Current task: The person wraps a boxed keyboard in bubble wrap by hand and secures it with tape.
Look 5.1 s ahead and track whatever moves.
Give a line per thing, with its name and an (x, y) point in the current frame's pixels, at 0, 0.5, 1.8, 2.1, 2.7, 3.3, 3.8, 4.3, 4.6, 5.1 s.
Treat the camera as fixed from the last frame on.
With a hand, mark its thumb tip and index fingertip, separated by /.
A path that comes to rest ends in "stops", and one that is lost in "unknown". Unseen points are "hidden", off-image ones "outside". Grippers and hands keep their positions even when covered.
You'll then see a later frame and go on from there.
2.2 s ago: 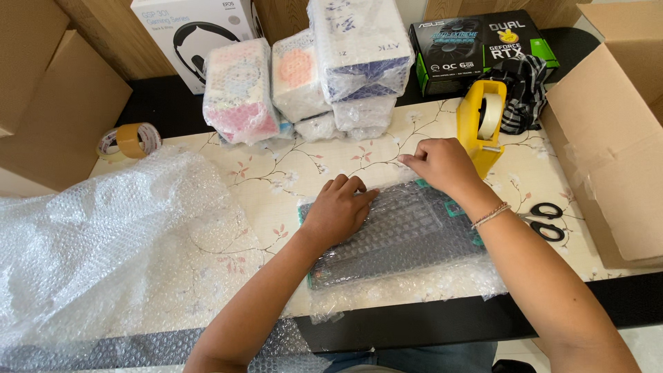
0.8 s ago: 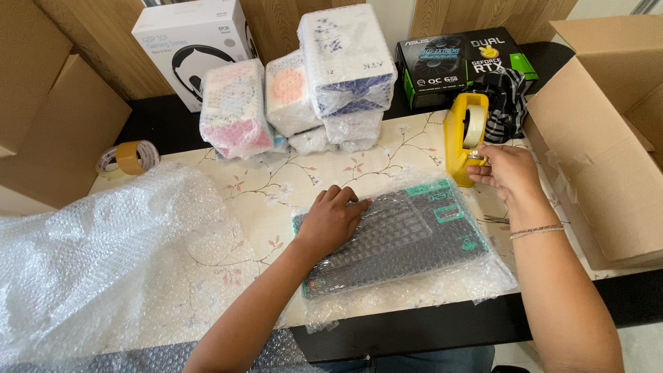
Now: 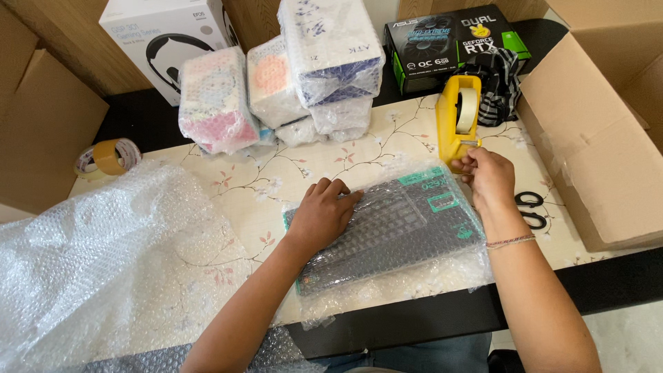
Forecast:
boxed keyboard in bubble wrap: (385, 230) (380, 234) (378, 233) (379, 232) (379, 232) (378, 232) (378, 233) (386, 230) (386, 230) (380, 251)
strip of clear tape: (464, 154) (399, 170) (367, 190) (367, 190) (365, 192) (363, 193) (366, 191) hidden hidden hidden
left hand: (349, 204)/(358, 196) (349, 205)/(357, 198) (350, 203)/(356, 198) (349, 203)/(355, 198) (350, 204)/(355, 199) (350, 204)/(354, 199) (350, 203)/(353, 199) (349, 201)/(346, 183) (346, 209)/(330, 199) (352, 245)/(325, 252)
right hand: (465, 149)/(465, 158) (408, 170)/(406, 168) (371, 183)/(371, 186) (372, 187)/(370, 187) (375, 194)/(379, 193) (369, 194)/(378, 188) (374, 191)/(378, 184) (437, 179)/(452, 166) (430, 196)/(444, 184) (398, 177)/(409, 155)

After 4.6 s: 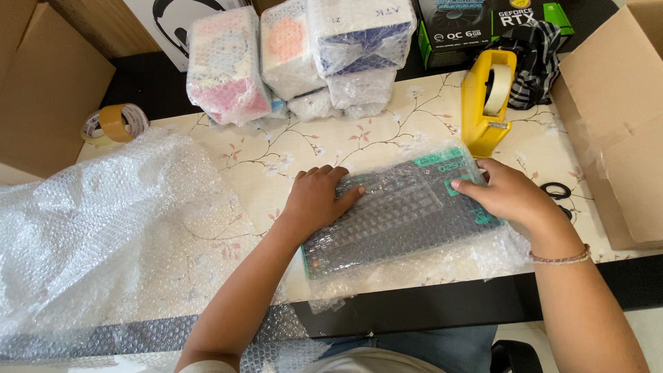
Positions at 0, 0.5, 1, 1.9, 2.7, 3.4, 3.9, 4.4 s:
boxed keyboard in bubble wrap: (401, 213) (393, 235) (425, 235) (419, 231) (426, 221) (424, 174) (434, 174) (441, 182)
left hand: (361, 190)/(344, 178) (365, 228)/(335, 233) (406, 275)/(406, 278) (342, 170)/(342, 146) (352, 158)/(332, 115) (337, 174)/(304, 142) (330, 164)/(331, 147) (325, 161)/(328, 156)
right hand: (452, 181)/(466, 169) (417, 159)/(431, 136) (364, 201)/(355, 179) (394, 209)/(422, 175) (423, 179)/(447, 121) (459, 147)/(468, 143) (573, 185)/(649, 136) (534, 191)/(583, 153)

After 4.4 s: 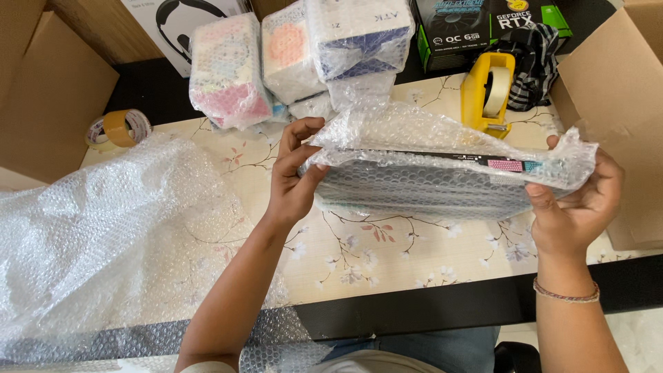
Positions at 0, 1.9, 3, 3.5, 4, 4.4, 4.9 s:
left hand: (325, 162)/(328, 157) (346, 184)/(338, 176) (339, 168)/(349, 157) (337, 171)/(349, 160) (342, 167)/(347, 158) (343, 167)/(348, 156) (338, 156)/(326, 112)
right hand: (533, 189)/(581, 151) (606, 138)/(617, 107) (525, 177)/(556, 176) (527, 159)/(581, 161) (518, 193)/(547, 193) (550, 188)/(570, 170) (541, 184)/(591, 124)

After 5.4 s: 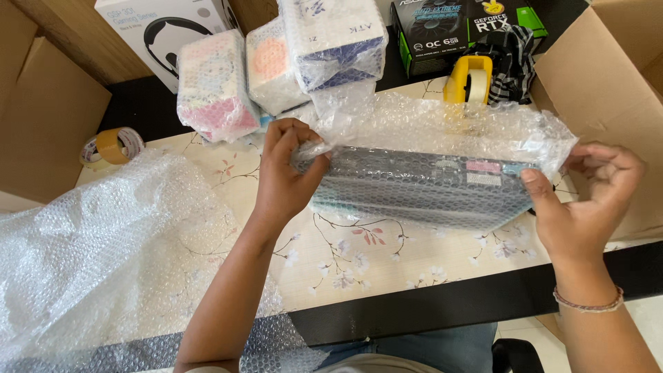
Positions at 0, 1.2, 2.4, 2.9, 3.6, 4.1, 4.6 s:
left hand: (326, 158)/(319, 141) (323, 152)/(332, 145) (324, 150)/(333, 156) (342, 155)/(332, 161) (351, 172)/(326, 173) stops
right hand: (528, 175)/(583, 150) (535, 180)/(532, 173) (528, 176)/(525, 170) (526, 177)/(530, 172) (497, 115)/(498, 125) (482, 116)/(478, 115) (485, 133)/(486, 135)

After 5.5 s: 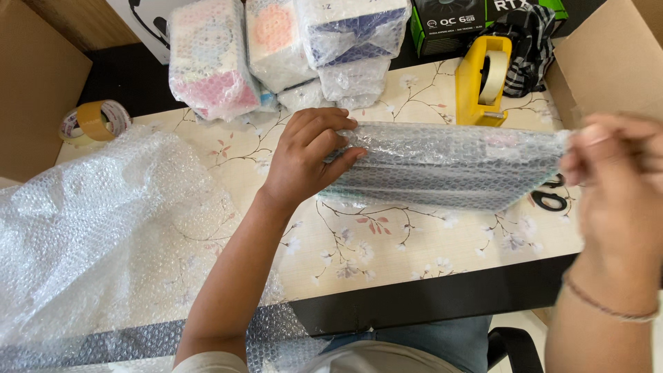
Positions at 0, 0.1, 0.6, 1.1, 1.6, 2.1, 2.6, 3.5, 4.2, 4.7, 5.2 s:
boxed keyboard in bubble wrap: (440, 164) (441, 161) (436, 156) (437, 155) (438, 153) (430, 145) (401, 140) (320, 140) stops
strip of clear tape: (459, 159) (453, 165) (382, 157) (380, 147) (379, 147) hidden hidden hidden hidden hidden hidden
strip of clear tape: hidden hidden hidden hidden hidden hidden hidden (494, 104) (492, 119) (458, 131) (419, 80)
left hand: (366, 147)/(344, 146) (367, 144)/(344, 143) (364, 138)/(344, 140) (363, 138)/(344, 141) (362, 140)/(343, 145) (345, 135)/(324, 141) (347, 134)/(339, 111) (385, 130)/(424, 120) (389, 136)/(418, 126) (396, 136)/(411, 133) (394, 135)/(412, 131)
right hand: (572, 128)/(576, 123) (467, 162)/(472, 155) (394, 151)/(401, 151) (394, 145)/(402, 149) (389, 152)/(411, 143) (481, 128)/(524, 115) (483, 133)/(511, 89) (496, 106)/(501, 108) (495, 125)/(491, 129) (462, 135)/(461, 134) (426, 71)/(424, 77)

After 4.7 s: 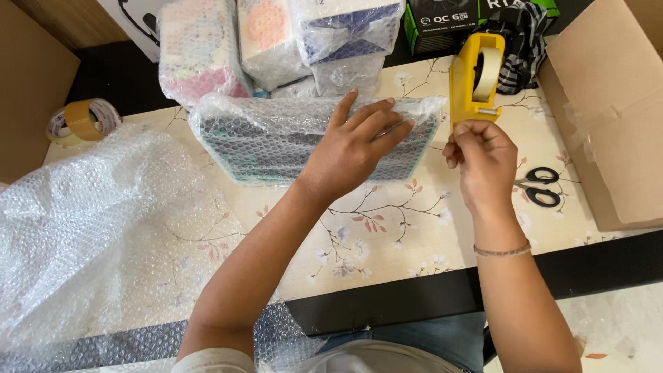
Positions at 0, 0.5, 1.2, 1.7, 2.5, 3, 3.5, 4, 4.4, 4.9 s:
boxed keyboard in bubble wrap: (313, 138) (313, 138) (312, 135) (312, 137) (311, 139) (311, 144) (340, 124) (384, 93) (392, 142) (403, 150)
strip of clear tape: (455, 126) (416, 75) (420, 119) (412, 127) hidden hidden hidden hidden hidden hidden
left hand: (393, 131)/(408, 128) (390, 131)/(409, 127) (397, 128)/(402, 126) (390, 138)/(394, 139) (416, 123)/(421, 110) (425, 141)/(415, 106) unknown
right hand: (458, 131)/(458, 130) (423, 65)/(422, 71) (430, 116)/(430, 116) (421, 124)/(423, 126) (410, 138)/(429, 101) (418, 146)/(443, 101) (452, 150)/(492, 89) (448, 152)/(466, 78) (445, 163)/(446, 101) (473, 148)/(477, 116)

